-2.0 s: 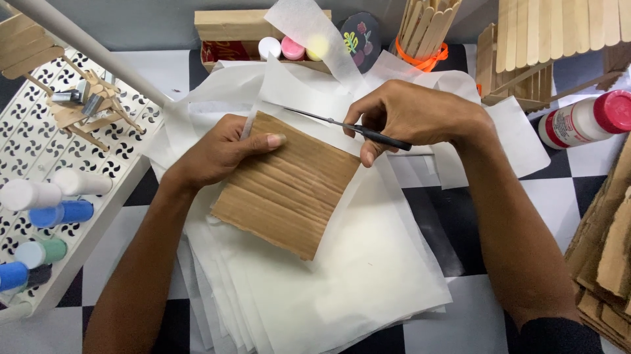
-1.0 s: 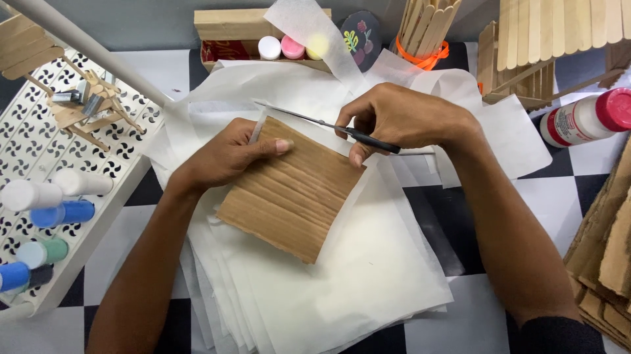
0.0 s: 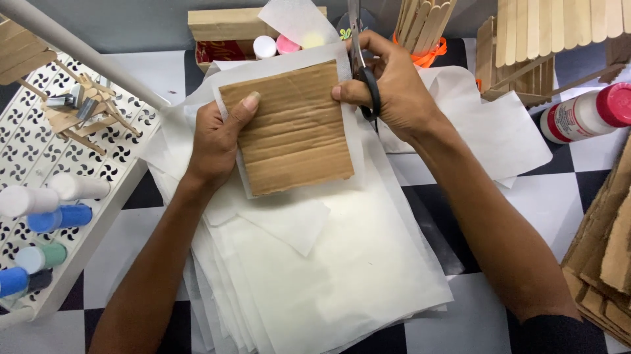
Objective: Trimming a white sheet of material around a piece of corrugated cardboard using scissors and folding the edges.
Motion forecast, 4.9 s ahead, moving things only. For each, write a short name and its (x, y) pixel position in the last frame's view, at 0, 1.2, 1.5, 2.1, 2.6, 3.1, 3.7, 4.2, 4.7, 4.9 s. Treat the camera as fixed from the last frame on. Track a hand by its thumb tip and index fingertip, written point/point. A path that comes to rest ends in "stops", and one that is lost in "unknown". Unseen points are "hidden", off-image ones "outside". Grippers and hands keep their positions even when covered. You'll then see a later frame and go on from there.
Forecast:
corrugated cardboard square: (290, 128) (295, 125) (294, 123) (293, 121) (280, 103) (281, 98) (224, 66) (221, 66) (231, 70) (233, 71)
white backing sheet: (290, 124) (296, 122) (295, 121) (293, 118) (282, 100) (283, 94) (229, 63) (227, 64) (237, 67) (239, 68)
black-handled scissors: (359, 64) (367, 58) (366, 57) (365, 56) (351, 67) (352, 63) (353, 87) (367, 100) stops
left hand: (254, 99)/(266, 89) (270, 113)/(276, 93) (268, 108)/(273, 94) (265, 104)/(272, 89) (248, 91)/(255, 76) (272, 113)/(266, 85) (220, 82)/(207, 62) (217, 82)/(188, 55) (227, 85)/(209, 63) (229, 86)/(212, 65)
right hand: (330, 92)/(344, 64) (335, 82)/(350, 52) (333, 81)/(349, 51) (334, 80)/(349, 49) (323, 95)/(337, 65) (324, 92)/(338, 61) (341, 122)/(339, 101) (357, 141)/(364, 118) (360, 140)/(367, 122) (363, 142)/(369, 124)

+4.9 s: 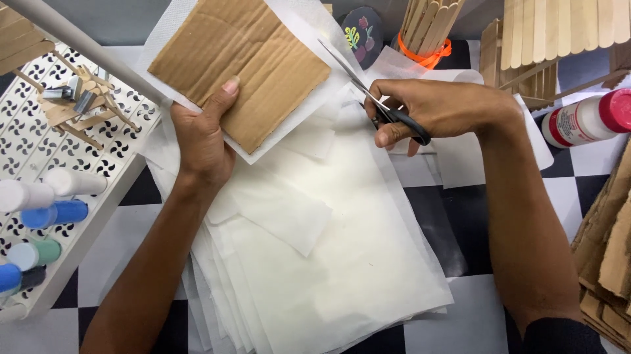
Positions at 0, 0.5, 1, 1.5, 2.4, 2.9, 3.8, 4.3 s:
corrugated cardboard square: (239, 67) (239, 67) (239, 66) (243, 67) (248, 69) (253, 71) (261, 77) (267, 79)
white backing sheet: (245, 64) (245, 64) (245, 63) (249, 64) (254, 66) (259, 67) (266, 74) (272, 76)
black-handled scissors: (376, 100) (372, 104) (368, 96) (367, 97) (365, 97) (359, 92) (356, 90) (352, 88)
left hand: (234, 82)/(217, 60) (234, 83)/(214, 58) (234, 82)/(215, 57) (237, 86)/(218, 60) (242, 87)/(229, 65) (246, 89)/(229, 65) (255, 93)/(237, 67) (260, 96)/(245, 72)
right hand: (369, 142)/(375, 124) (369, 146)/(378, 131) (366, 140)/(379, 125) (364, 143)/(378, 124) (357, 138)/(372, 123) (348, 142)/(360, 121) (344, 136)/(356, 116) (340, 134)/(349, 113)

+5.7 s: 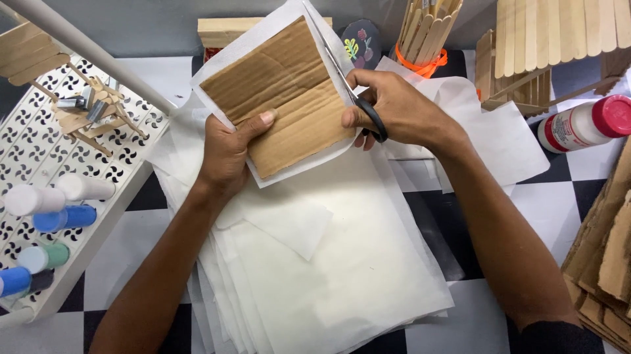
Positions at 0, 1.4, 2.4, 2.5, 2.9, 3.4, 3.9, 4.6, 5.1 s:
corrugated cardboard square: (281, 98) (290, 108) (279, 100) (279, 99) (272, 95) (232, 73) (230, 69) (252, 83) (268, 85)
white backing sheet: (283, 95) (291, 105) (282, 97) (282, 96) (275, 92) (235, 71) (233, 67) (256, 81) (271, 82)
black-handled scissors: (350, 91) (343, 89) (387, 119) (382, 127) (390, 142) (388, 161) stops
large white scrap: (491, 144) (491, 144) (491, 144) (491, 144) (491, 144) (491, 144) (491, 144) (479, 170) (482, 181)
thin white strip: (330, 41) (330, 45) (375, 62) stops
left hand: (272, 110)/(265, 91) (280, 115)/(273, 95) (271, 112)/(264, 93) (271, 113)/(263, 95) (264, 111)/(254, 90) (222, 85)/(198, 59) (219, 87)/(193, 71) (244, 96)/(237, 70) (261, 103)/(248, 72)
right hand: (332, 121)/(340, 107) (326, 115)/(337, 101) (391, 157)/(397, 95) (392, 161)/(396, 106) (407, 141)/(407, 129) (396, 130)/(395, 119) (313, 144)/(314, 125) (421, 128)/(432, 100) (412, 137)/(415, 93)

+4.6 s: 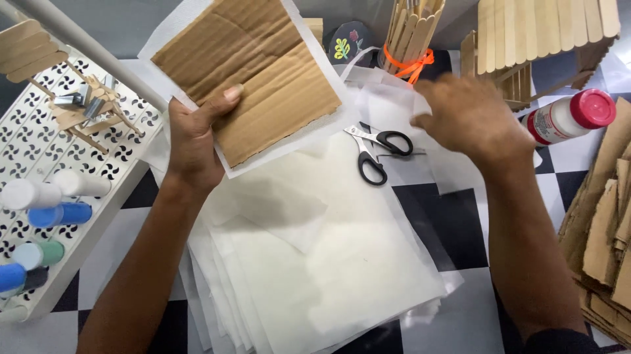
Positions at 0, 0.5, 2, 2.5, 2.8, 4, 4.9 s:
corrugated cardboard square: (246, 79) (261, 82) (258, 84) (260, 85) (267, 90) (277, 98) (317, 141)
white backing sheet: (249, 77) (264, 79) (261, 81) (263, 82) (270, 87) (280, 95) (315, 136)
large white scrap: (463, 157) (467, 169) (384, 119) (393, 118) (393, 118) (387, 136) (398, 141)
orange and metal stapler: hidden hidden hidden (438, 114) (438, 111) (375, 113) hidden
left hand: (239, 91)/(231, 66) (255, 99)/(242, 70) (249, 102)/(245, 85) (255, 104)/(244, 82) (262, 107)/(250, 81) (269, 109)/(262, 88) (283, 112)/(289, 111)
right hand: (410, 124)/(419, 97) (401, 133)/(404, 91) (404, 34)/(398, 17) (456, 114)/(463, 101) (459, 111)/(464, 89) (376, 78)/(369, 71) (350, 107)/(351, 94)

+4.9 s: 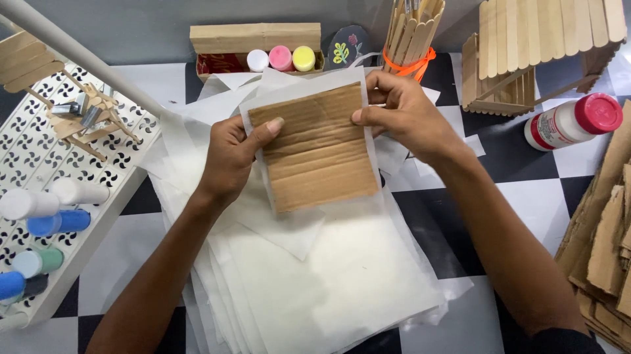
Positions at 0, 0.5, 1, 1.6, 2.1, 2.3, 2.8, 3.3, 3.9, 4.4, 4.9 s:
corrugated cardboard square: (314, 148) (309, 131) (311, 134) (333, 179) (330, 174) (331, 178) (333, 182) (343, 187) (339, 183) (335, 171) (337, 172)
white backing sheet: (312, 143) (309, 128) (311, 131) (328, 172) (326, 169) (328, 173) (330, 176) (339, 180) (336, 177) (334, 167) (337, 169)
left hand: (279, 118)/(286, 117) (265, 107)/(276, 104) (267, 109)/(275, 105) (287, 131)/(295, 119) (285, 129)/(291, 114) (291, 134)/(298, 118) (289, 130)/(298, 124) (298, 140)/(307, 140) (293, 138)/(302, 135) (286, 131)/(297, 129) (284, 130)/(295, 132)
right hand: (346, 114)/(348, 100) (335, 149)/(327, 89) (337, 144)/(330, 93) (354, 110)/(351, 102) (358, 96)/(350, 105) (353, 110)/(354, 109) (357, 121)/(353, 117) (355, 123)/(348, 114) (352, 119)/(348, 117) (352, 107)/(343, 102) (351, 102)/(343, 100)

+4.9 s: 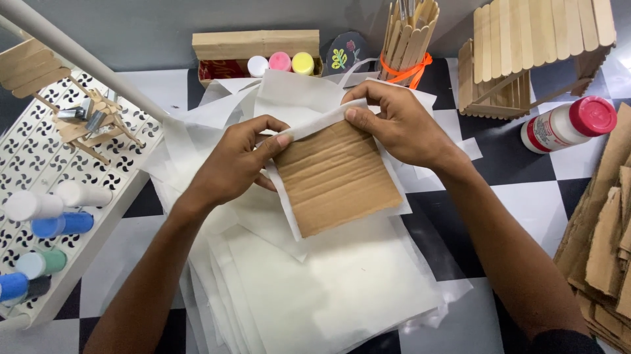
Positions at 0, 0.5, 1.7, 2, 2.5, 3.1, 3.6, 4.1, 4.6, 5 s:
white backing sheet: (335, 172) (331, 172) (305, 76) (294, 51) (277, 100) (285, 94) (290, 94) (285, 95) (302, 59) (300, 54)
left hand: (283, 134)/(294, 136) (294, 143)/(307, 143) (294, 132)/(305, 126) (324, 177)/(319, 164) (238, 101)/(235, 96) (243, 102)/(240, 102) (240, 106)/(239, 102) (242, 100)/(233, 89) (224, 89)/(258, 87) (292, 126)/(278, 99)
right hand: (349, 107)/(340, 105) (345, 118)/(337, 112) (362, 111)/(365, 136) (362, 97)/(353, 100) (346, 130)/(339, 130) (350, 127)/(338, 120) (353, 125)/(341, 113) (344, 125)/(348, 141) (365, 101)/(364, 111) (364, 100)/(359, 112)

